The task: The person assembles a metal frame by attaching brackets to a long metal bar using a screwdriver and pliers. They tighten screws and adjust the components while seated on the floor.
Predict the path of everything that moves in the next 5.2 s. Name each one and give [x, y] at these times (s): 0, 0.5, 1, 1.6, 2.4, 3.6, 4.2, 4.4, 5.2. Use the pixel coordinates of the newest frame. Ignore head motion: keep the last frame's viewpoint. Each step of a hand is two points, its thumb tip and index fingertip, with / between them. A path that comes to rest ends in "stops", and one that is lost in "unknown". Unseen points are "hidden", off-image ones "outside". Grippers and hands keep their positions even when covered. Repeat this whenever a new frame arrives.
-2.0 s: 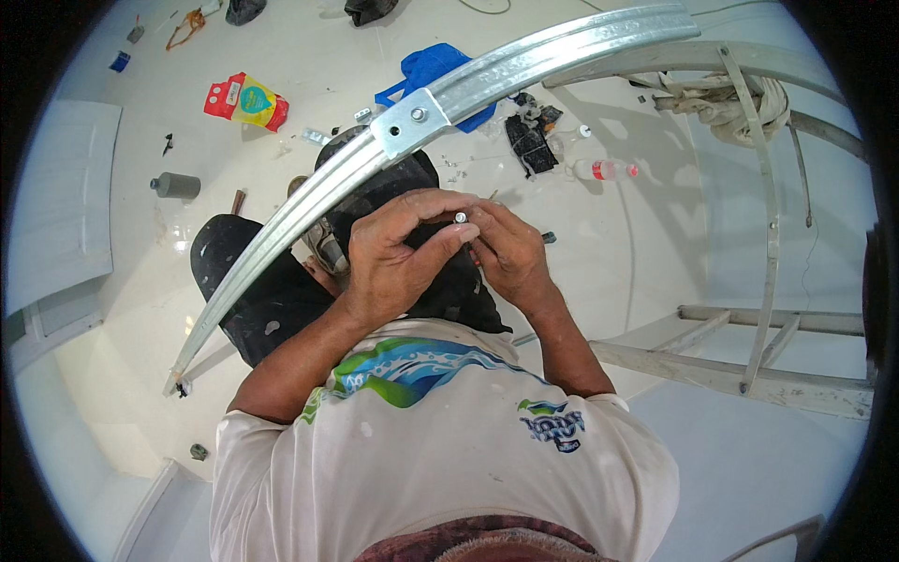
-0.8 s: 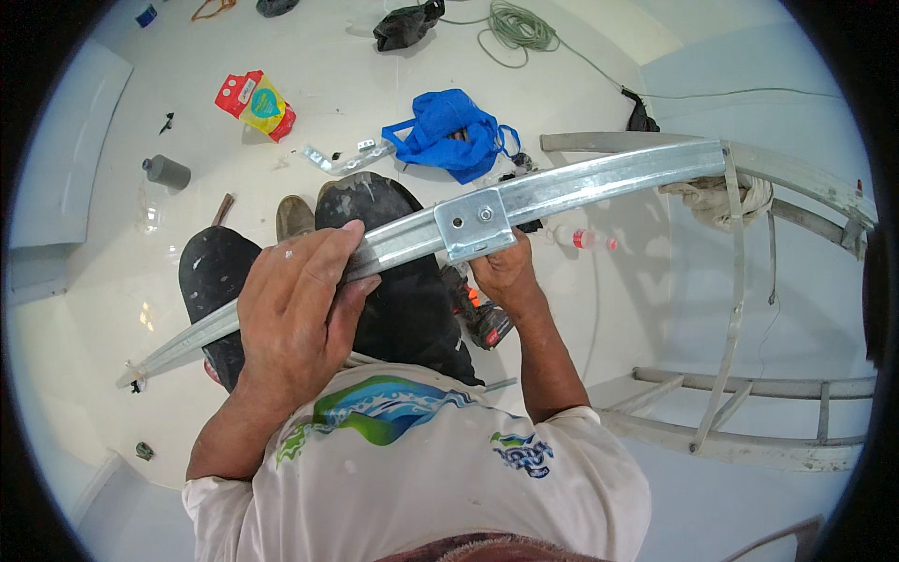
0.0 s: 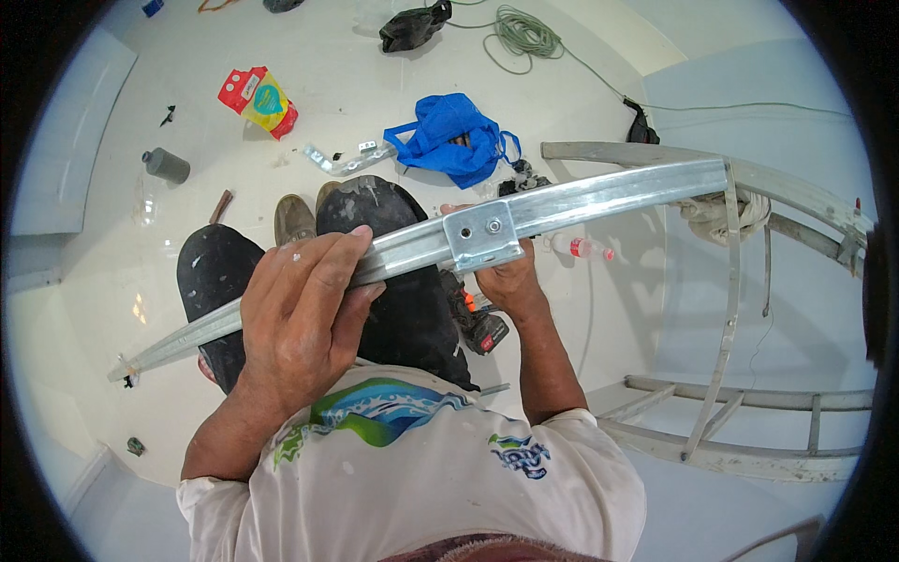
long silver metal rail with bracket: [407, 250] [407, 251] [408, 249] [406, 250] [405, 249] [428, 243] stops
left hand: [368, 286]/[366, 232] [367, 287]/[367, 235] [368, 286]/[368, 233] [365, 286]/[367, 235] [365, 286]/[365, 233] [436, 264]/[449, 196] [432, 268]/[446, 200] stops
right hand: [470, 249]/[459, 227] [469, 248]/[455, 227] [466, 249]/[455, 230] [465, 252]/[456, 233] [469, 244]/[461, 223] [443, 242]/[449, 203] [439, 231]/[447, 195] [451, 242]/[446, 191] [445, 235]/[431, 205]

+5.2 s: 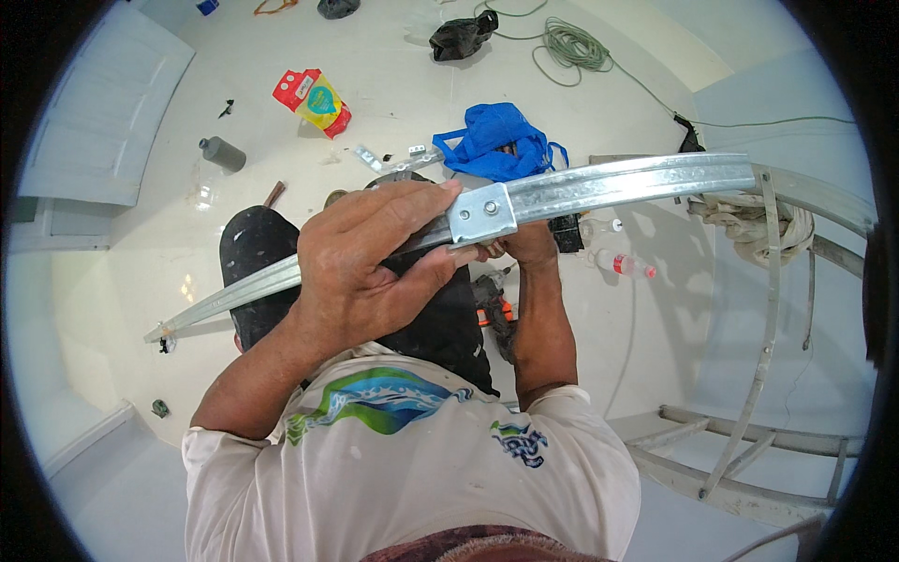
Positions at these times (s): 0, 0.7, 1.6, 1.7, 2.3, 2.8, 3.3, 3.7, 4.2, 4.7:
long silver metal rail with bracket: [435, 230] [434, 232] [430, 230] [430, 235] [435, 227] [447, 232] [448, 231] [452, 234] [453, 237] [461, 235]
left hand: [446, 252]/[451, 187] [444, 254]/[451, 187] [465, 255]/[467, 200] [466, 258]/[472, 204] [454, 300]/[495, 259] [453, 286]/[482, 259] [458, 280]/[484, 252] [459, 284]/[492, 255] [463, 294]/[489, 263] [469, 293]/[492, 257]
right hand: [477, 233]/[468, 204] [504, 239]/[484, 204] [503, 201]/[498, 156] [502, 203]/[498, 157] [512, 209]/[506, 161] [517, 249]/[489, 225] [513, 238]/[483, 222] [514, 234]/[489, 216] [514, 233]/[479, 216] [510, 226]/[490, 225]

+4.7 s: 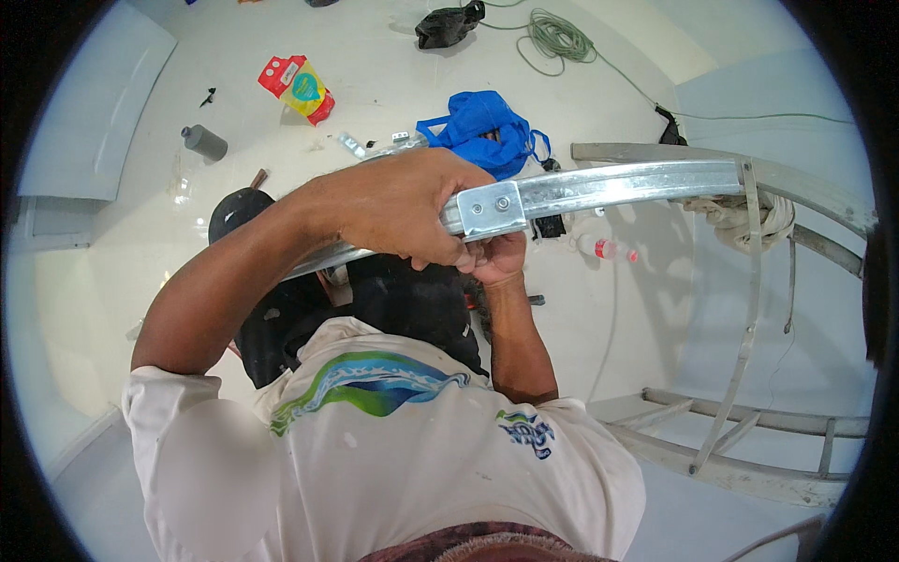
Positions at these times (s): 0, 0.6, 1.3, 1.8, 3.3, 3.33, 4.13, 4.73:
long silver metal rail with bracket: [452, 216] [453, 209] [460, 209] [439, 205] [455, 206] [457, 208] [431, 205] [413, 176]
screwdriver with stars-and-stripes handle: hidden hidden hidden hidden [469, 246] [466, 245] [485, 225] [605, 236]
left hand: [467, 270]/[488, 236] [465, 262]/[505, 209] [464, 248]/[491, 219] [456, 254]/[489, 217] [456, 252]/[465, 221] [456, 252]/[463, 222] [484, 177]/[469, 195] [472, 129]/[486, 171]
right hand: [498, 209]/[477, 208] [505, 207]/[486, 202] [512, 195]/[497, 189] [512, 184]/[486, 181] [477, 240]/[476, 237] [472, 239]/[473, 237] [492, 236]/[483, 230] [584, 225]/[574, 221]

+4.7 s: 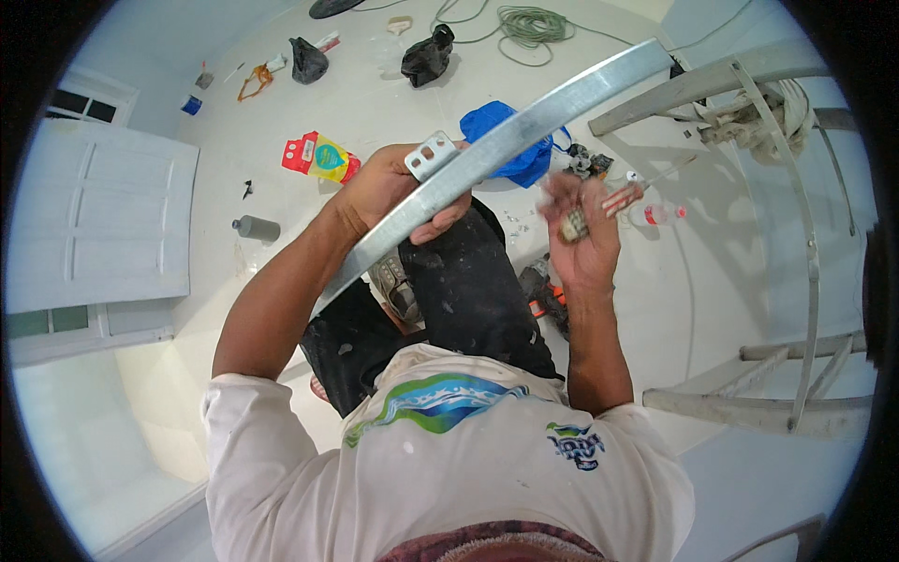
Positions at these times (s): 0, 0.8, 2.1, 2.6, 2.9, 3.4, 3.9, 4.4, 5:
long silver metal rail with bracket: [417, 208] [473, 209] [466, 241] [439, 261] [441, 262] [437, 265] [431, 269] [436, 267] [439, 266]
screwdriver with stars-and-stripes handle: [620, 200] [625, 167] [455, 226] [444, 240] [443, 235] [434, 256] [426, 255] [438, 255] [407, 252]
left hand: [450, 151]/[480, 181] [461, 231]/[483, 200] [458, 265]/[472, 223] [441, 261]/[490, 227] [450, 265]/[500, 211] [453, 265]/[503, 206] [445, 266]/[498, 190] [451, 263]/[505, 203] [470, 221]/[503, 209]
right hand: [595, 197]/[585, 197] [573, 170]/[590, 164] [486, 232]/[455, 206] [474, 251]/[442, 229] [472, 243]/[438, 222] [461, 292]/[440, 270] [434, 284]/[429, 249] [469, 276]/[447, 254] [416, 263]/[417, 246]

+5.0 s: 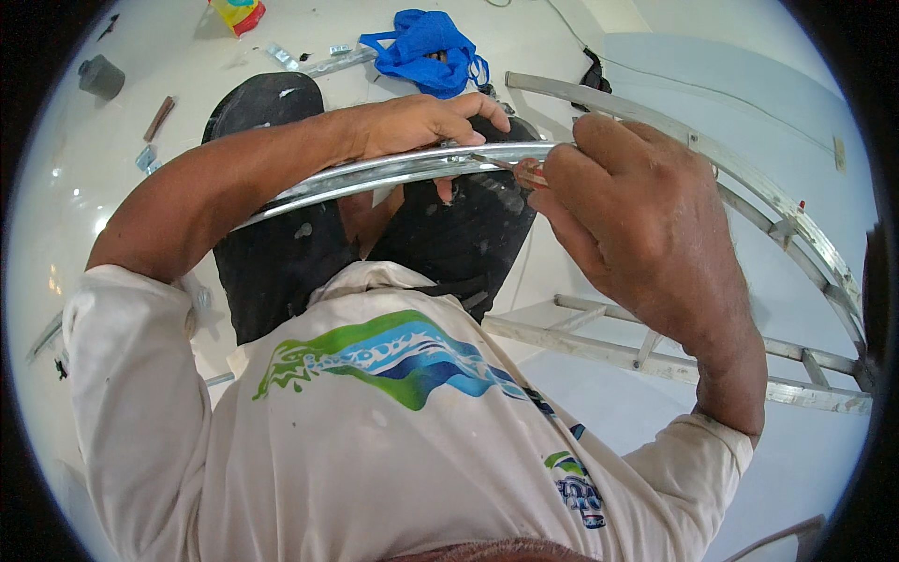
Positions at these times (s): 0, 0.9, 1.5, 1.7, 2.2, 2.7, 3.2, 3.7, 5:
long silver metal rail with bracket: [400, 169] [400, 168] [386, 183] [385, 176] [389, 175] [389, 180] [388, 183] [385, 185] [379, 184]
screwdriver with stars-and-stripes handle: [531, 174] [541, 183] [546, 189] [555, 171] [556, 187] [558, 197] [553, 205] [547, 206] [513, 206]
left hand: [488, 139]/[501, 137] [486, 147]/[474, 161] [479, 158]/[473, 168] [488, 146]/[478, 162] [476, 150]/[467, 162] [474, 156]/[471, 166] stops
right hand: [536, 192]/[580, 187] [546, 212]/[574, 187] [562, 236]/[578, 205] [565, 216]/[590, 170] [573, 229]/[579, 202] [576, 238]/[592, 198] [582, 235]/[587, 207] [573, 236]/[579, 206] [527, 260]/[528, 184]

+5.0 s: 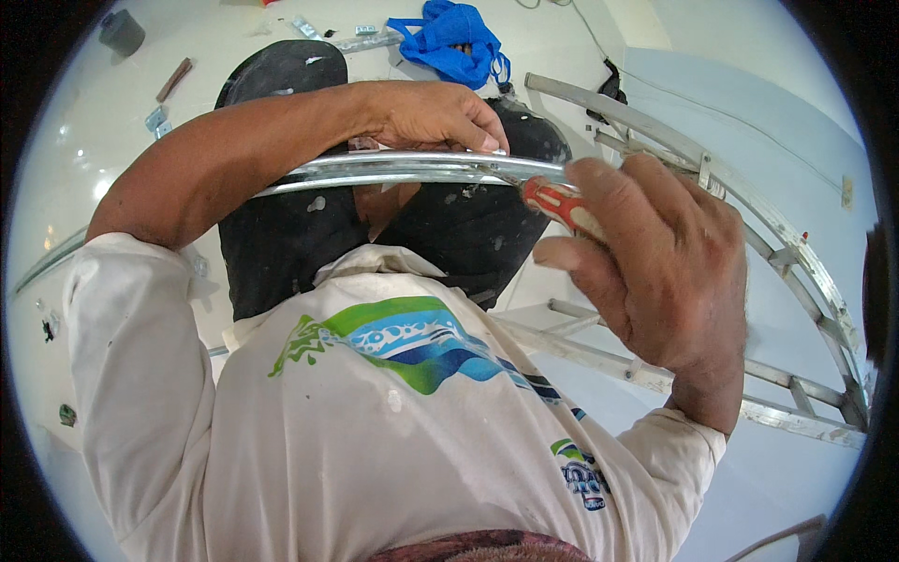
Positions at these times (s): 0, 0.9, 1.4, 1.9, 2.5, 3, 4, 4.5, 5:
screwdriver with stars-and-stripes handle: [553, 202] [558, 212] [543, 206] [561, 215] [562, 227] [575, 209] [574, 217] [565, 219] [558, 231]
right hand: [560, 259]/[571, 182] [550, 265]/[577, 175] [591, 260]/[578, 196] [564, 255]/[584, 178] [573, 256]/[589, 169] [579, 243]/[609, 154] [574, 246]/[603, 140] [569, 252]/[583, 154] [543, 279]/[582, 163]

